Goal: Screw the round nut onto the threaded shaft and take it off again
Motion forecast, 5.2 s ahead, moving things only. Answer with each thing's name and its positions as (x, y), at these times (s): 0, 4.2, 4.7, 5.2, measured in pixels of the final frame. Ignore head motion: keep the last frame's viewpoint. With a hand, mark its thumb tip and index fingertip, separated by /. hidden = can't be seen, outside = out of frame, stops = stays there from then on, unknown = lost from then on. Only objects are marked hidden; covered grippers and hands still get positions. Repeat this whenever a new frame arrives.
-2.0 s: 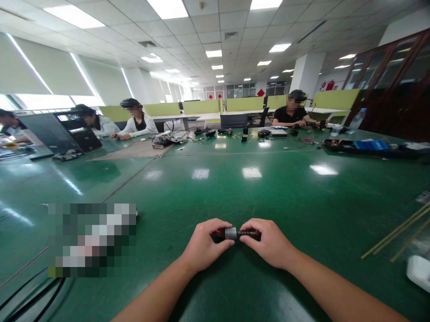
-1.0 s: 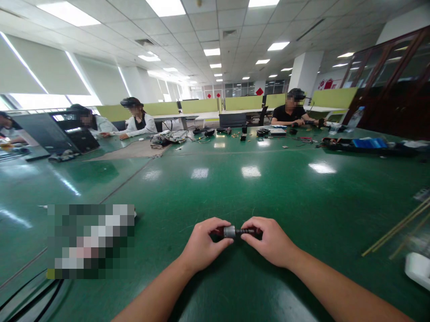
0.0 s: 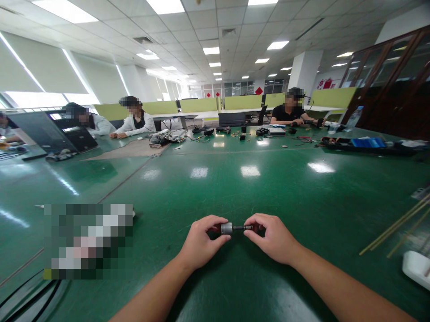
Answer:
round silver metal nut: (226, 229) hidden (237, 218) (241, 223)
dark threaded shaft: (245, 227) hidden (251, 217) (255, 222)
right hand: (248, 232)/(247, 229) (262, 236)/(251, 220) (252, 226)/(250, 212) (251, 226)/(248, 222)

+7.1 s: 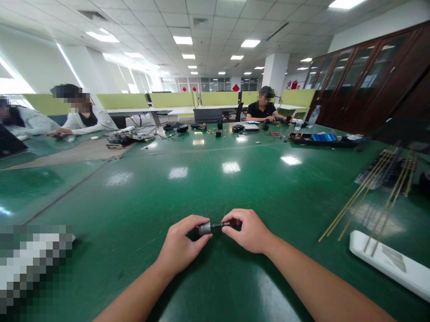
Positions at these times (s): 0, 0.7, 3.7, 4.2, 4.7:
round silver metal nut: (205, 229) (203, 227) hidden hidden (182, 236)
dark threaded shaft: (223, 224) (223, 224) hidden hidden (185, 232)
right hand: (225, 229)/(223, 226) (227, 226)/(226, 224) (235, 242)/(221, 233) (234, 243)/(220, 235) (236, 234)/(228, 225)

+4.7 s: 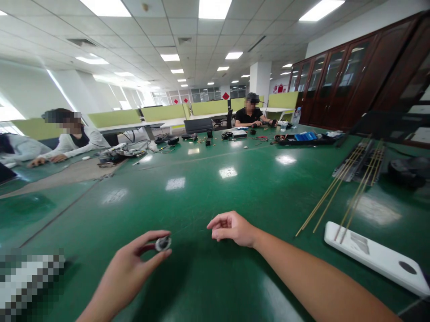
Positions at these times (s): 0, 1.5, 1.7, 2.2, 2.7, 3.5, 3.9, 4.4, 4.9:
round silver metal nut: (163, 243) (200, 240) (200, 240) (199, 238) (198, 238) (196, 235) stops
dark threaded shaft: (166, 240) (214, 236) (214, 236) (213, 234) (213, 232) (212, 230) stops
left hand: (169, 251)/(168, 234) (204, 245)/(205, 234) (204, 245)/(205, 233) (202, 242)/(204, 232) (202, 242)/(203, 231) (201, 239)/(201, 229) (200, 238)/(199, 227) stops
right hand: (214, 236)/(208, 229) (213, 242)/(210, 237) (212, 242)/(210, 236) (213, 239)/(211, 235) (212, 239)/(211, 234) (215, 234)/(214, 231) (215, 233)/(214, 229) (217, 232)/(216, 228) (219, 230)/(218, 227)

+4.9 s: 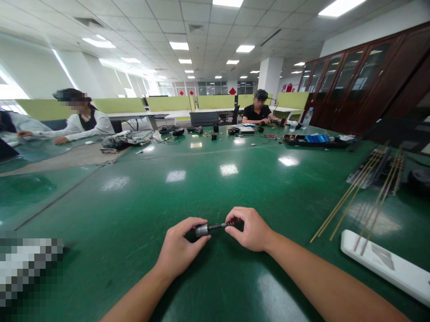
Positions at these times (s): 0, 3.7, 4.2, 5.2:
round silver metal nut: (202, 231) hidden (209, 233) (209, 236)
right hand: (229, 229)/(229, 226) (229, 245)/(221, 227) (224, 243)/(220, 225) (223, 239)/(220, 234)

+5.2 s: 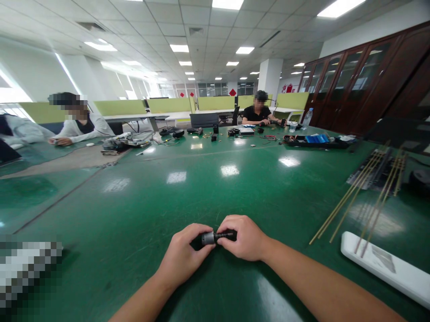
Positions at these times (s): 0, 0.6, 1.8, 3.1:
left hand: (210, 243)/(213, 232) (209, 242)/(212, 231) (207, 240)/(209, 229) (204, 237)/(206, 226)
right hand: (221, 241)/(219, 236) (221, 240)/(219, 234) (223, 237)/(222, 232) (226, 233)/(226, 230)

